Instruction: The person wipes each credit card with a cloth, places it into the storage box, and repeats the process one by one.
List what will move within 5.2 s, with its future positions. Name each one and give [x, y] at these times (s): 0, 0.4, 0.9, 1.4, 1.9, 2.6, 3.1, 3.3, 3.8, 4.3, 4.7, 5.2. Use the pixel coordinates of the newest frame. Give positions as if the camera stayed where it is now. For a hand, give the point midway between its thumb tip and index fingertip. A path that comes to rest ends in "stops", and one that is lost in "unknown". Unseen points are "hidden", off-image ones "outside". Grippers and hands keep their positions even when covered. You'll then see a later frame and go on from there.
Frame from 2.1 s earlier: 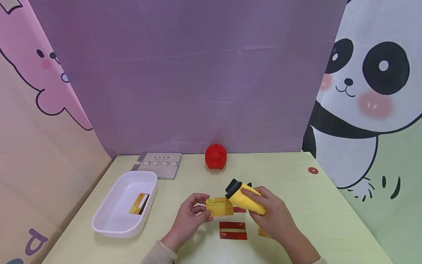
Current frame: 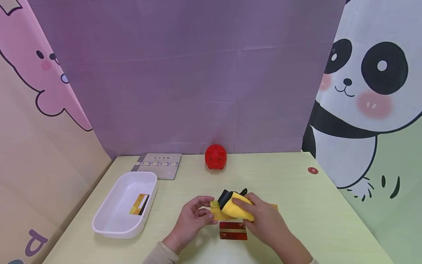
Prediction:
rolled yellow and black cloth: [236, 205] [242, 202] [250, 198] [251, 197] [251, 197] [252, 197] [252, 197] [251, 197] [251, 197] [252, 197] [251, 196] [246, 195]
gold credit card: [222, 212] [220, 209] [218, 209] [216, 209] [216, 209] [216, 208] [213, 207] stops
left hand: [222, 204] [219, 202] [216, 202] [215, 204] [215, 204] [215, 204] [212, 202] stops
right hand: [245, 208] [252, 204] [258, 200] [259, 199] [259, 199] [259, 199] [259, 199] [259, 199] [259, 199] [259, 199] [258, 199] [254, 197]

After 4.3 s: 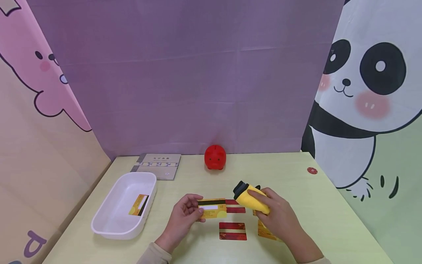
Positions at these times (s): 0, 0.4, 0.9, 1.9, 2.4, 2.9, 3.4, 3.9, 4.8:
rolled yellow and black cloth: [251, 197] [251, 196] [245, 196] [224, 211] [229, 209] [226, 211] [229, 209] [238, 203] [251, 197]
right hand: [258, 200] [258, 199] [253, 197] [233, 214] [238, 212] [235, 214] [238, 212] [247, 206] [259, 200]

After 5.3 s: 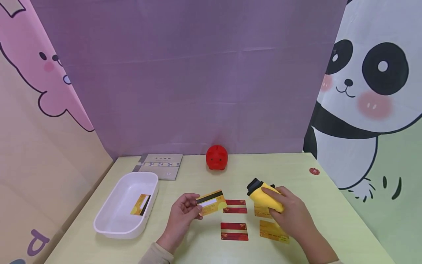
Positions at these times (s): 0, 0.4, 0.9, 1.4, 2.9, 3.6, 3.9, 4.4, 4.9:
rolled yellow and black cloth: [265, 195] [270, 193] [271, 193] [270, 193] [269, 194] [270, 194] [270, 194] [274, 192] [279, 192]
gold credit card: [211, 202] [210, 202] [206, 198] [194, 189] [135, 190] [136, 211] stops
left hand: [210, 199] [209, 199] [205, 197] [194, 189] [142, 190] [145, 190] [145, 190] [162, 188] [188, 193]
right hand: [272, 196] [277, 194] [277, 194] [278, 194] [277, 194] [277, 195] [277, 195] [281, 193] [285, 191]

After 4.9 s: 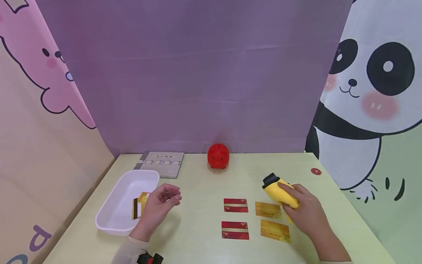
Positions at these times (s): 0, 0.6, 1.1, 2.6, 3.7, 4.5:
rolled yellow and black cloth: [280, 191] [288, 189] stops
left hand: [189, 192] [215, 201] [227, 212] [232, 222] [232, 225] [229, 217]
right hand: [286, 191] [293, 189] [298, 188] stops

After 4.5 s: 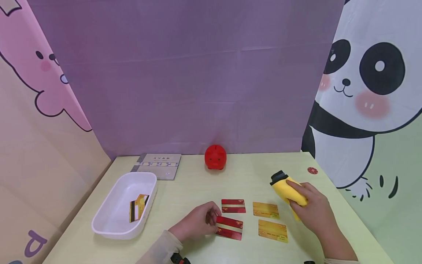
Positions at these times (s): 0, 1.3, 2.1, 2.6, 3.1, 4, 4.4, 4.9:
rolled yellow and black cloth: [288, 189] [278, 191] [255, 189] [246, 196] [239, 203] [238, 205] stops
red credit card with gold stripe: [229, 228] [220, 210] [221, 209] [219, 208] [221, 208] [217, 203] [218, 211] [219, 207]
left hand: [227, 218] [218, 204] [219, 202] [218, 202] [220, 202] [217, 198] [222, 203] [220, 201]
right hand: [293, 188] [285, 191] [263, 190] [255, 197] [247, 204] [246, 208] stops

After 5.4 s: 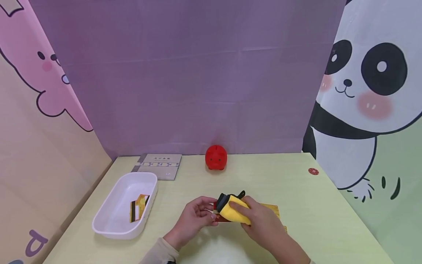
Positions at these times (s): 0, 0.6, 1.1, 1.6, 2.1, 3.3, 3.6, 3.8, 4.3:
rolled yellow and black cloth: [233, 208] [245, 201] [250, 198] [249, 198] [249, 198] [249, 197] [249, 197] [246, 199] [238, 206]
red credit card with gold stripe: [220, 216] [221, 209] [220, 210] [220, 208] [217, 209] [218, 207] [218, 207] [219, 207] [222, 210]
left hand: [224, 206] [219, 201] [219, 203] [218, 204] [216, 202] [215, 200] [216, 200] [217, 200] [221, 202]
right hand: [243, 210] [254, 204] [258, 201] [258, 201] [258, 200] [258, 198] [257, 198] [254, 200] [246, 208]

